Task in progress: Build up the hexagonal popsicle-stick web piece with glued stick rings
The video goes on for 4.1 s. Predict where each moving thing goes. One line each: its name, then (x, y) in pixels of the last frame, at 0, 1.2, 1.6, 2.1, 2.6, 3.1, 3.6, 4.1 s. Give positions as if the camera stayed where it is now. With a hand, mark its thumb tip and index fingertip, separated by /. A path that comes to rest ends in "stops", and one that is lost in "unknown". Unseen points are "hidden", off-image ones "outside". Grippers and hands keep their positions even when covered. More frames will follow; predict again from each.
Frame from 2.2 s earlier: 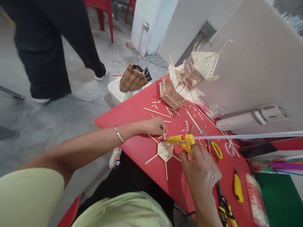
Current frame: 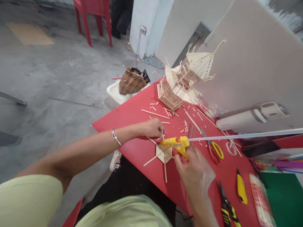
yellow hot glue gun: (178, 144) (175, 140) (175, 141) (199, 155) (204, 154) stops
left hand: (160, 136)/(160, 139) (165, 138)/(162, 138) (165, 139)/(162, 138) (167, 138)/(163, 138) (165, 140)/(158, 136) (164, 140)/(160, 139) (163, 140)/(161, 139) (162, 138)/(158, 137)
right hand: (182, 150)/(185, 149) (181, 150)/(185, 146) (179, 150)/(184, 145) (196, 164)/(199, 160) (194, 167)/(199, 158) (170, 169)/(169, 163) stops

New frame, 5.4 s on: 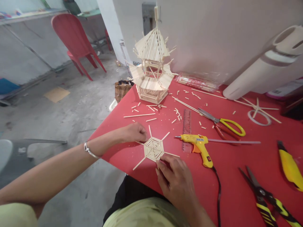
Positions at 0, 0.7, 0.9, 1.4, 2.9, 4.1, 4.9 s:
left hand: (145, 141)/(142, 143) (147, 140)/(144, 142) (147, 140)/(144, 142) (148, 140)/(146, 142) (140, 143)/(148, 139) (147, 139)/(146, 145) (161, 130)/(159, 133)
right hand: (160, 170)/(156, 162) (161, 170)/(156, 162) (161, 170)/(157, 162) (161, 169)/(157, 162) (160, 170)/(159, 160) (175, 163)/(171, 157) (189, 179)/(183, 174)

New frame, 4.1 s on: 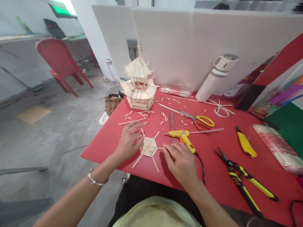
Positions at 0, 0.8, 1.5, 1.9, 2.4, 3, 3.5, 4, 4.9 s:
hexagonal stick web piece: (149, 147) (149, 146) (149, 147) (147, 147) (148, 145) (148, 144) (146, 143) (146, 142) (144, 142)
left hand: (142, 137)/(142, 143) (152, 129)/(152, 132) (143, 140)/(141, 141) (148, 145)/(150, 136) (149, 140)/(148, 143) (147, 141)/(138, 148) (143, 142)/(143, 146) (145, 143)/(146, 146) (141, 139)/(141, 141)
right hand: (166, 151)/(163, 147) (177, 159)/(173, 157) (165, 149)/(164, 144) (148, 140)/(147, 142) (150, 153)/(154, 141) (151, 156)/(155, 153) (146, 145)/(147, 147) (144, 145)/(146, 145) (142, 143)/(145, 146)

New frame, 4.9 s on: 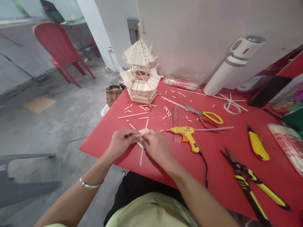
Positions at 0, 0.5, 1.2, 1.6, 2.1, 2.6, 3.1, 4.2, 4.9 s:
hexagonal stick web piece: (144, 137) (143, 136) (140, 136) (142, 135) (139, 135) (139, 136) (138, 135) (140, 137) (140, 137)
left hand: (140, 135)/(140, 137) (139, 132)/(136, 135) (139, 141)/(139, 143) (136, 136)/(139, 141) (130, 139)/(131, 146) (137, 132)/(136, 136) (131, 124)/(128, 136) (115, 128)/(114, 136) (96, 131)/(98, 128)
right hand: (142, 139)/(144, 142) (139, 145)/(144, 134) (140, 136)/(139, 139) (136, 143)/(140, 132) (142, 143)/(140, 136) (141, 140)/(140, 132) (140, 136)/(139, 130) (145, 152)/(151, 152) (150, 144)/(150, 144)

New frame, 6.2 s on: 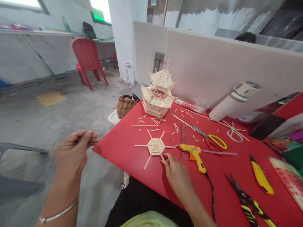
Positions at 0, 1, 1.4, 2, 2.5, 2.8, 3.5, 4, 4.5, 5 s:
hexagonal stick web piece: (156, 146) (163, 145) (162, 145) (156, 147) (159, 146) (157, 145) (156, 140) (155, 147) (154, 148) (157, 142)
left hand: (93, 131)/(92, 132) (131, 139)/(135, 137) (131, 135)/(129, 139) (162, 146)/(152, 149) (152, 142)/(155, 145) (156, 145)/(153, 152) (142, 135)/(143, 145) (152, 142)/(142, 152) (121, 130)/(116, 134) (129, 138)/(131, 135)
right hand: (166, 160)/(164, 161) (172, 162)/(166, 164) (171, 161)/(165, 163) (163, 165)/(158, 168) (165, 163)/(160, 166) (165, 162)/(159, 164) (171, 162)/(163, 161) (172, 164)/(166, 160) (167, 160)/(165, 160) (169, 156)/(166, 157)

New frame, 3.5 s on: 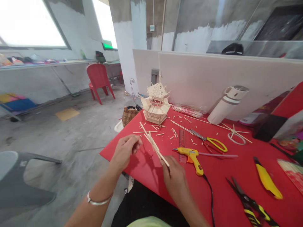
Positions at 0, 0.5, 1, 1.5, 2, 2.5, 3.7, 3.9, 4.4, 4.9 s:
hexagonal stick web piece: (152, 143) (151, 148) (152, 150) (155, 145) (160, 143) (158, 142) (150, 152) (151, 153) (149, 148) (150, 148)
long thin wooden stick: (145, 132) (145, 132) (145, 132) (145, 132) (145, 132) (145, 132) (145, 132) (145, 132) (156, 127) (156, 128)
left hand: (138, 137)/(139, 146) (145, 142)/(138, 152) (121, 133)/(117, 136) (130, 142)/(132, 140) (166, 174)/(164, 152) (128, 162)/(123, 150) (128, 136)/(128, 136) (139, 133)/(138, 134) (146, 122)/(146, 124) (135, 120)/(135, 122)
right hand: (165, 161)/(159, 161) (166, 163)/(162, 160) (164, 161)/(163, 162) (165, 158)/(164, 159) (171, 158)/(168, 157) (170, 158)/(167, 157) (161, 162)/(159, 165) (162, 164)/(161, 167) (158, 157)/(159, 158) (158, 158)/(158, 158)

